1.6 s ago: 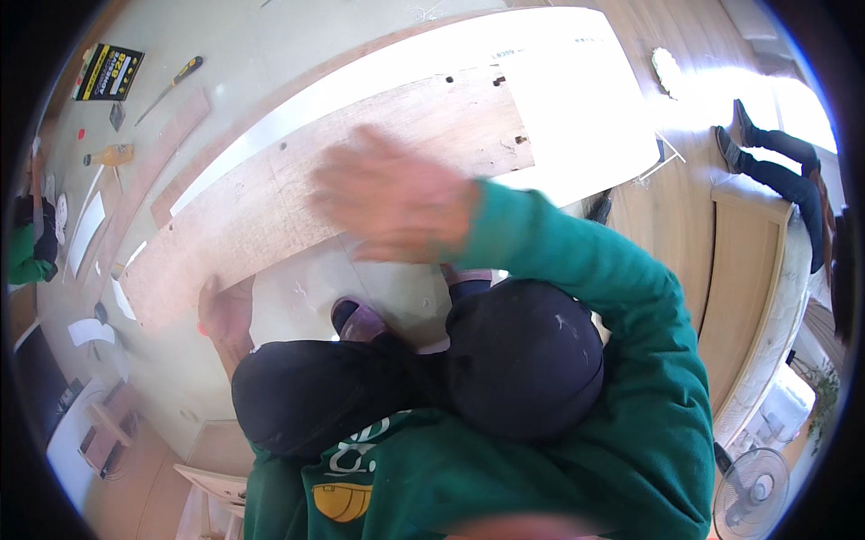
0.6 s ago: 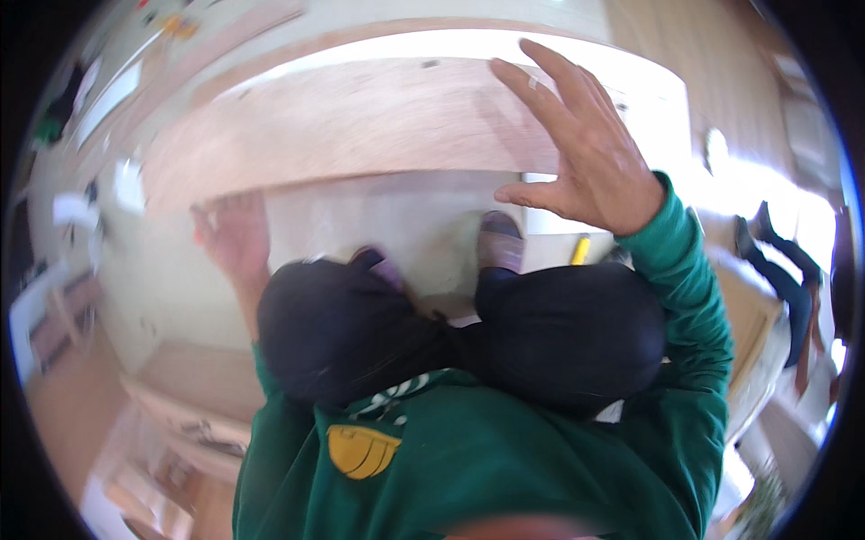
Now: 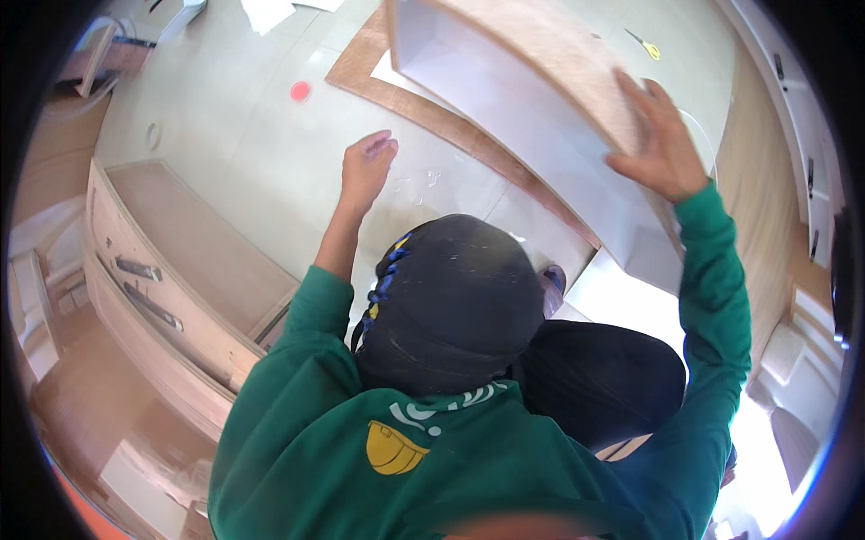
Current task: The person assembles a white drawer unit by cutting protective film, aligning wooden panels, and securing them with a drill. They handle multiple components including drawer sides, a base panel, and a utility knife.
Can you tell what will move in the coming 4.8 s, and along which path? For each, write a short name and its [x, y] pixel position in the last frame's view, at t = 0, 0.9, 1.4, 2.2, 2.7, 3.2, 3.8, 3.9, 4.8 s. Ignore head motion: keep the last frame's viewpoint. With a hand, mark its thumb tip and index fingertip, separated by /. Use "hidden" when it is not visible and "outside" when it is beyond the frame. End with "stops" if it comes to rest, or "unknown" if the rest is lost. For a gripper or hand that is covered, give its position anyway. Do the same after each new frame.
wooden drawer box with white lining: [534, 94] [516, 71] [502, 69] [548, 113] [494, 102] [536, 119] stops
left hand: [393, 146]/[386, 132] [392, 96]/[385, 84] [387, 98]/[378, 85] [375, 80]/[358, 78] [363, 82]/[352, 76] [360, 84]/[352, 74] [350, 84]/[344, 75] [353, 84]/[345, 69] [367, 89]/[356, 71]
right hand: [621, 155]/[619, 73] [613, 125]/[599, 46] [598, 132]/[585, 57] [681, 149]/[711, 97] [614, 243]/[630, 234] [612, 222]/[615, 222] stops

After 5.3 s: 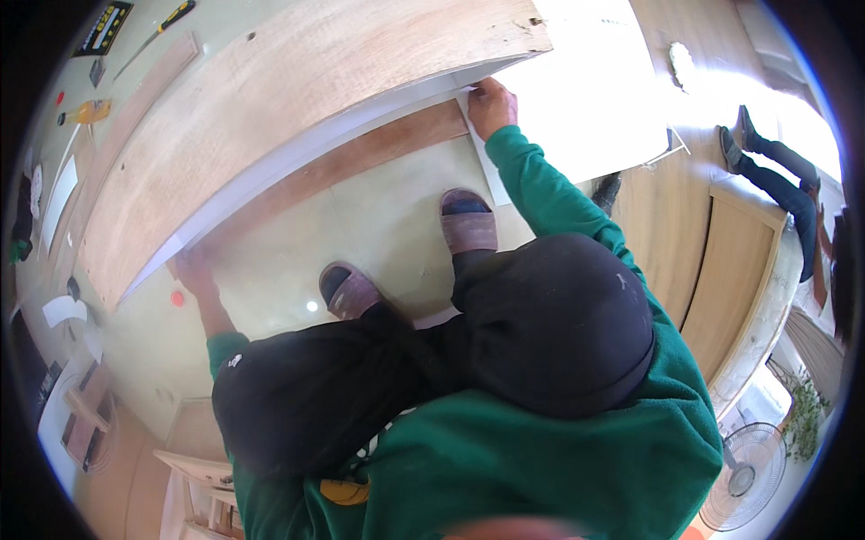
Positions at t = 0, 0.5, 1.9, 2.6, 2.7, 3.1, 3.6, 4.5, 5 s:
wooden drawer box with white lining: [291, 105] [287, 106] [270, 70] [273, 84] [275, 77] [282, 70] [276, 165] [289, 104] [289, 104]
left hand: [201, 243]/[183, 239] [200, 245]/[189, 238] [211, 224]/[193, 229] [206, 227]/[194, 230] [206, 227]/[195, 229] [211, 223]/[197, 225] [212, 239]/[199, 244] [239, 257]/[231, 250] [259, 274]/[249, 262]
right hand: [474, 94]/[470, 83] [480, 90]/[475, 81] [545, 38]/[556, 45] [504, 51]/[527, 52] [510, 53]/[530, 53] [522, 60]/[535, 62] [495, 103]/[496, 86] [556, 187]/[558, 177] [511, 172]/[508, 160]

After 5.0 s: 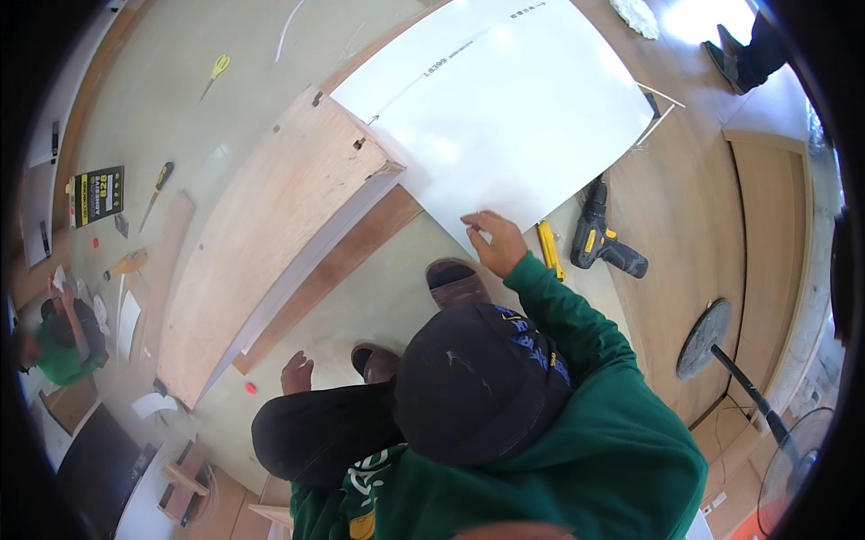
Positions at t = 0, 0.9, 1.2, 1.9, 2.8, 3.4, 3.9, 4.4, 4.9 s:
wooden drawer box with white lining: [277, 229] [281, 217] [286, 215] [303, 211] [233, 232] [236, 228] [239, 226] [237, 223] [224, 251]
white L-shaped laminate sheet: [487, 115] [487, 115] [487, 115] [509, 107] [433, 130] [434, 129] [440, 121] stops
left hand: [308, 359]/[299, 350] [296, 323]/[281, 311] [296, 317]/[280, 306] [300, 313]/[278, 307] [256, 316]/[238, 308] [259, 310]/[238, 305] [261, 308]/[239, 302] [269, 305]/[243, 301] [191, 347]/[199, 301]
right hand: [478, 231]/[471, 219] [418, 192]/[415, 163] [452, 182]/[455, 156] [559, 196]/[560, 196] [497, 206]/[496, 205] [495, 201]/[495, 205] [498, 200]/[500, 202] [500, 195]/[497, 201] [510, 189]/[500, 191]

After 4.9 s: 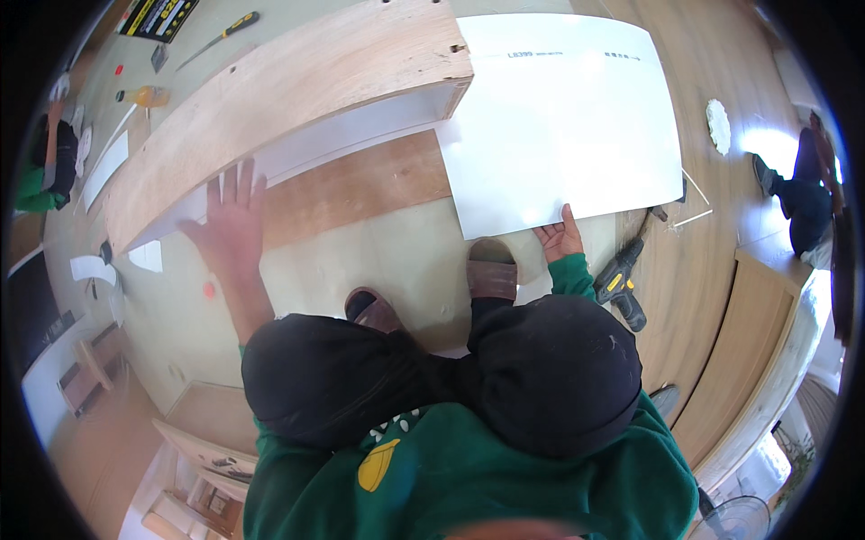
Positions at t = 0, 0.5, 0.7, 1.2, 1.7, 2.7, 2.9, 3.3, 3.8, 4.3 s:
wooden drawer box with white lining: [284, 119] [285, 106] [312, 100] [315, 54] [332, 122] hidden hidden hidden hidden hidden
white L-shaped laminate sheet: [561, 119] [561, 119] [587, 118] [758, 65] hidden [268, 166] [308, 139] [319, 163] [300, 169] [301, 141]
left hand: [186, 209]/[218, 163] [183, 146]/[190, 127] [169, 171]/[176, 143] [180, 172]/[186, 124] [286, 203]/[285, 157] [381, 210]/[390, 205] [357, 234]/[369, 230] [185, 329]/[165, 335] [216, 265]/[212, 262] [216, 249]/[206, 254]
right hand: [568, 205]/[552, 203] [556, 203]/[548, 197] [583, 187]/[588, 178] unknown

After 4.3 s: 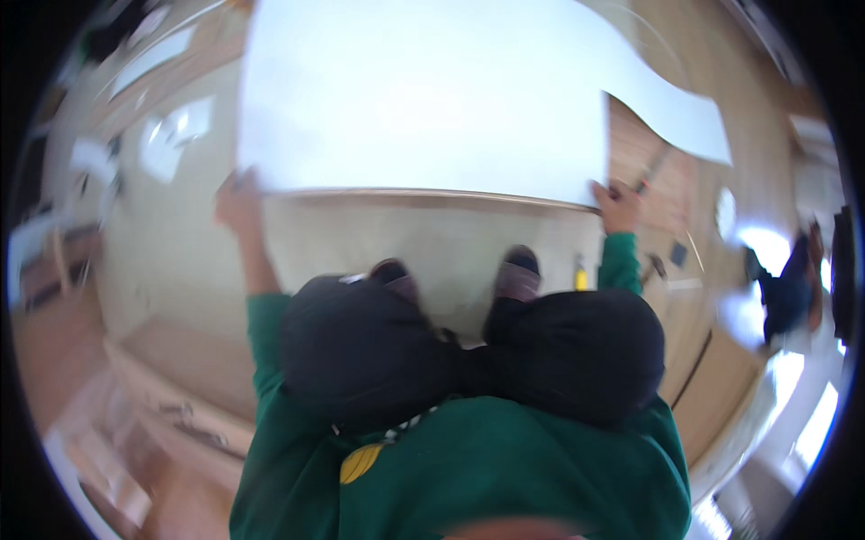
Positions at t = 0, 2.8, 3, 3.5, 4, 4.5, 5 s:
wooden drawer box with white lining: hidden [440, 115] [432, 105] [458, 39] [415, 93] [242, 49] [401, 49]
white L-shaped laminate sheet: [432, 94] [729, 151] [703, 145] [728, 155] [709, 209] [608, 179] [620, 176]
left hand: [259, 165]/[243, 168] [336, 155]/[375, 149] [332, 128]/[361, 116] [355, 42]/[361, 30] [251, 101]/[253, 86] [81, 148]/[77, 115] [233, 47]/[238, 21]
right hand: [597, 189]/[606, 193] [773, 281]/[764, 277] [761, 273]/[755, 266] [745, 284]/[739, 280] [698, 321]/[694, 319] [638, 285]/[629, 290] [620, 264]/[622, 261]

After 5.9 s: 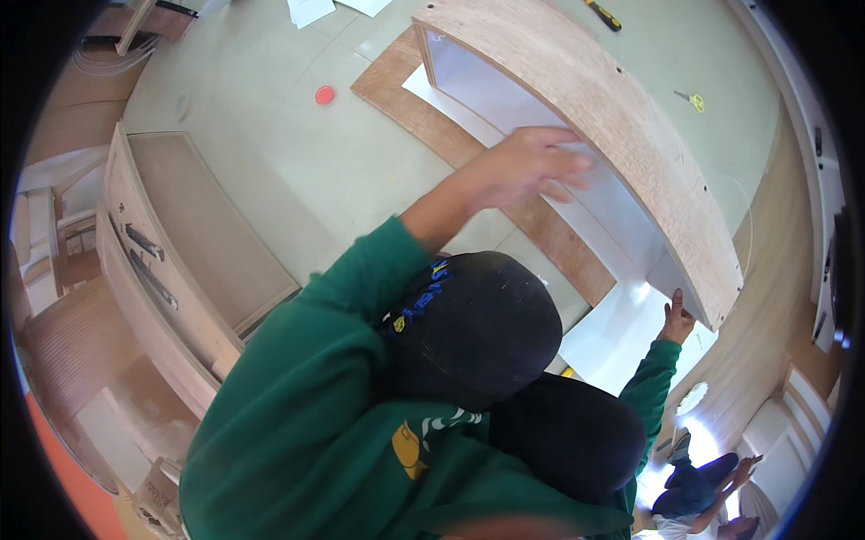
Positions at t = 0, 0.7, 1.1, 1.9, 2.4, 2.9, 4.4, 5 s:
wooden drawer box with white lining: [588, 142] [599, 147] [595, 151] [551, 205] [552, 150] [557, 151] [564, 152] [568, 141]
left hand: [571, 160]/[576, 146] [455, 110]/[436, 82] [446, 109]/[434, 84] [418, 101]/[404, 84] [407, 85]/[395, 69] [417, 94]/[400, 75] [432, 100]/[411, 77] [436, 103]/[411, 75]
right hand: [673, 295]/[690, 295] [663, 297]/[666, 300] [655, 308]/[658, 308] [617, 293]/[625, 282] [604, 289]/[614, 283] [609, 288]/[623, 279] [625, 291]/[634, 283] [634, 288]/[643, 287]

